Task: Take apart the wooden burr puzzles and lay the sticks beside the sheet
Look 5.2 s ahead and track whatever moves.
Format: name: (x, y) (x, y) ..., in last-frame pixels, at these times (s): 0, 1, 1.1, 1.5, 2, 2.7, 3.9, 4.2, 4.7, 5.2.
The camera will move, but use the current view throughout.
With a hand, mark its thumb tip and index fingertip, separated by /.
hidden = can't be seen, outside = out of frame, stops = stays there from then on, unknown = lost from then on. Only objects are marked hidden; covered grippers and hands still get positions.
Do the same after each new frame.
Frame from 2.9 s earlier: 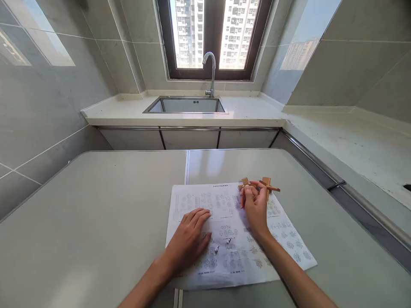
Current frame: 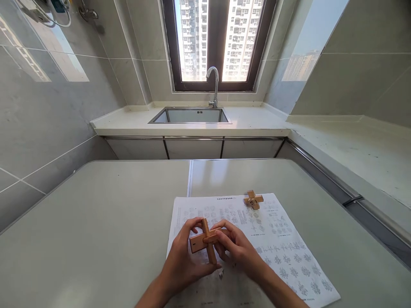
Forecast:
flat wooden piece with G-shaped notch: (209, 242) (209, 244) (209, 243) (207, 242) (209, 244) (206, 241) (203, 240) (205, 237) (195, 229) (197, 230)
flat wooden piece with C-shaped notch: (211, 239) (211, 240) (211, 239) (209, 239) (211, 240) (204, 238) (201, 240) (209, 249) (218, 229) (213, 239)
flat wooden piece with closed slot: (200, 243) (199, 245) (200, 244) (198, 243) (199, 244) (201, 237) (204, 241) (207, 247) (195, 232) (195, 233)
left hand: (214, 264)/(203, 222) (213, 264)/(202, 222) (214, 264)/(202, 222) (214, 264)/(202, 221) (214, 268)/(204, 222) (216, 261)/(206, 223) (210, 261)/(199, 219) (210, 252)/(207, 224) (202, 239)/(187, 212) (204, 241)/(189, 212)
right hand: (216, 230)/(213, 236) (216, 231)/(214, 238) (215, 231)/(213, 238) (215, 231)/(211, 240) (214, 233)/(212, 240) (214, 236)/(213, 240) (216, 239)/(214, 243) (208, 263)/(207, 221) (213, 243)/(217, 212) (211, 251)/(205, 223)

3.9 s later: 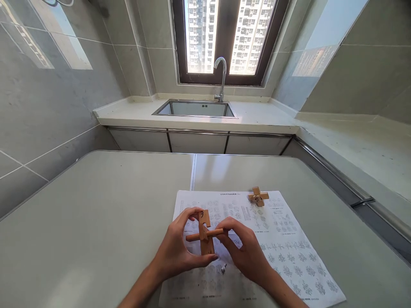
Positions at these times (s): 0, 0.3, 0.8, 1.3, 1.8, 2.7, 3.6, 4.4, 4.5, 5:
flat wooden piece with G-shaped notch: (205, 234) (208, 231) (197, 222) (199, 223) (202, 227) (200, 225) (202, 229) (199, 226) (201, 227) (203, 225)
flat wooden piece with C-shaped notch: (204, 234) (212, 243) (221, 223) (215, 233) (215, 228) stops
flat wooden piece with closed slot: (207, 234) (210, 241) (197, 225) (198, 226) (202, 230) (202, 239) (210, 246) (231, 238) (229, 236) (224, 234)
left hand: (212, 255)/(203, 212) (213, 245)/(211, 217) (205, 233)/(190, 204) (207, 235)/(192, 205) (210, 243)/(198, 209) (209, 243)/(210, 217) (189, 225)/(205, 220) (199, 229)/(200, 225) (200, 229)/(199, 227) (202, 228)/(206, 216)
right hand: (219, 233)/(217, 237) (211, 257)/(210, 214) (216, 237)/(221, 206) (213, 245)/(208, 217) (219, 229)/(213, 226) (213, 239)/(212, 238) (222, 231)/(218, 235) (229, 213)/(228, 222) (229, 212)/(228, 221) (227, 210)/(223, 216)

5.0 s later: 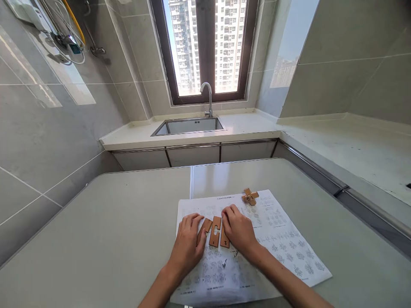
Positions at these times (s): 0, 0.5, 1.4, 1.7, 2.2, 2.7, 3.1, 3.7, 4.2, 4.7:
flat wooden piece with G-shaped notch: (205, 228) (211, 236) (178, 214) stops
flat wooden piece with C-shaped notch: (215, 231) (218, 233) (185, 215) stops
flat wooden piece with closed slot: (225, 235) (221, 232) (192, 213) stops
left hand: (204, 229)/(206, 219) (224, 242)/(223, 217) (187, 207)/(187, 194) (173, 192)/(169, 191) (172, 188)/(169, 185) (171, 189)/(169, 186) unknown
right hand: (225, 213)/(223, 218) (225, 213)/(218, 213) (223, 215)/(219, 217) (220, 216)/(217, 218) (221, 220)/(223, 223) (227, 216)/(227, 220) (227, 218)/(228, 222) (246, 228)/(247, 237) (264, 196)/(261, 190) (253, 195)/(254, 197)

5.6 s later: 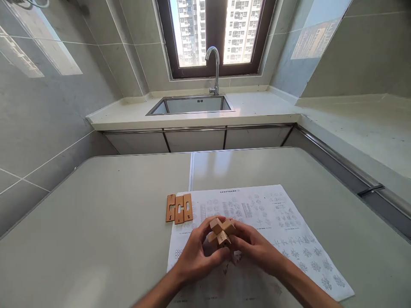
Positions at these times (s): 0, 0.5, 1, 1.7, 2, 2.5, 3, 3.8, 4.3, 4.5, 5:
notched square wooden stick: (222, 232) (224, 231) (221, 233) (225, 248) (224, 242) (223, 243) (220, 245) (225, 247) stops
square wooden stick with marked end: (223, 239) (217, 233) (213, 234) (220, 241) (217, 237) (218, 235) (216, 234) (220, 236) (220, 235) stops
notched square wooden stick: (217, 226) (223, 223) (223, 241) (222, 258) (221, 252) (221, 253) (217, 254) (224, 259) (225, 256) stops
left hand: (227, 250)/(229, 221) (231, 253)/(229, 218) (235, 251)/(230, 222) (240, 289)/(236, 236) (238, 274)/(234, 233) (236, 274)/(235, 235) (228, 278)/(236, 238) (240, 289)/(236, 231) (240, 283)/(235, 230) (241, 281)/(236, 230) (243, 284)/(236, 229)
right hand: (228, 237)/(221, 241) (221, 241)/(219, 238) (232, 237)/(228, 240) (228, 255)/(235, 274) (226, 252)/(229, 264) (227, 251)/(233, 276) (229, 250)/(234, 276) (230, 235)/(225, 253) (231, 233)/(225, 248) (231, 233)/(228, 250) (232, 230)/(219, 237)

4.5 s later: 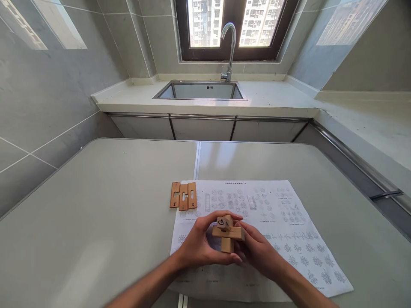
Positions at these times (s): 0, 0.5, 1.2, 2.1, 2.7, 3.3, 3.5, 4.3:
notched square wooden stick: (229, 233) (229, 233) (227, 231) (228, 232) (227, 240) (232, 226) (212, 205) (204, 207)
square wooden stick with marked end: (223, 223) (225, 223) (224, 221) (224, 223) (229, 228) (234, 216) (242, 212) (237, 217)
notched square wooden stick: (227, 244) (228, 244) (228, 243) (229, 243) (236, 245) (241, 217) (242, 227) (238, 232)
left hand: (242, 269)/(240, 221) (245, 272)/(241, 220) (244, 266)/(240, 218) (244, 266)/(240, 217) (247, 272)/(243, 218) (231, 231)/(226, 223) (212, 209)/(205, 208) (205, 207)/(199, 208)
right hand: (235, 223)/(229, 238) (235, 221)/(221, 226) (240, 224)/(217, 224) (242, 227)/(219, 226) (244, 240)/(221, 227) (245, 212)/(231, 224) (247, 206)/(236, 219) (244, 210)/(234, 223)

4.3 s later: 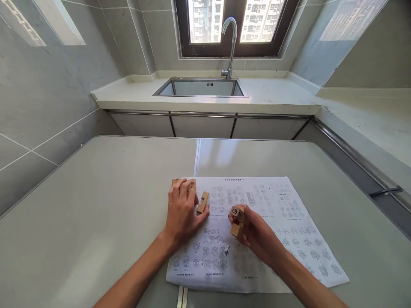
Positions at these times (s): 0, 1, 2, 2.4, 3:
square wooden stick with marked end: (236, 212) (231, 232) (223, 220) (219, 219) (216, 216)
notched square wooden stick: (237, 227) (237, 238) (231, 231) (229, 226) (222, 218)
left hand: (205, 203)/(199, 204) (244, 276)/(242, 218) (241, 257)/(230, 216) (240, 250)/(227, 215) (233, 233)/(220, 201)
right hand: (242, 205)/(233, 219) (235, 220)/(224, 229) (236, 222)/(229, 230) (230, 227)/(230, 228) (231, 225)/(228, 224)

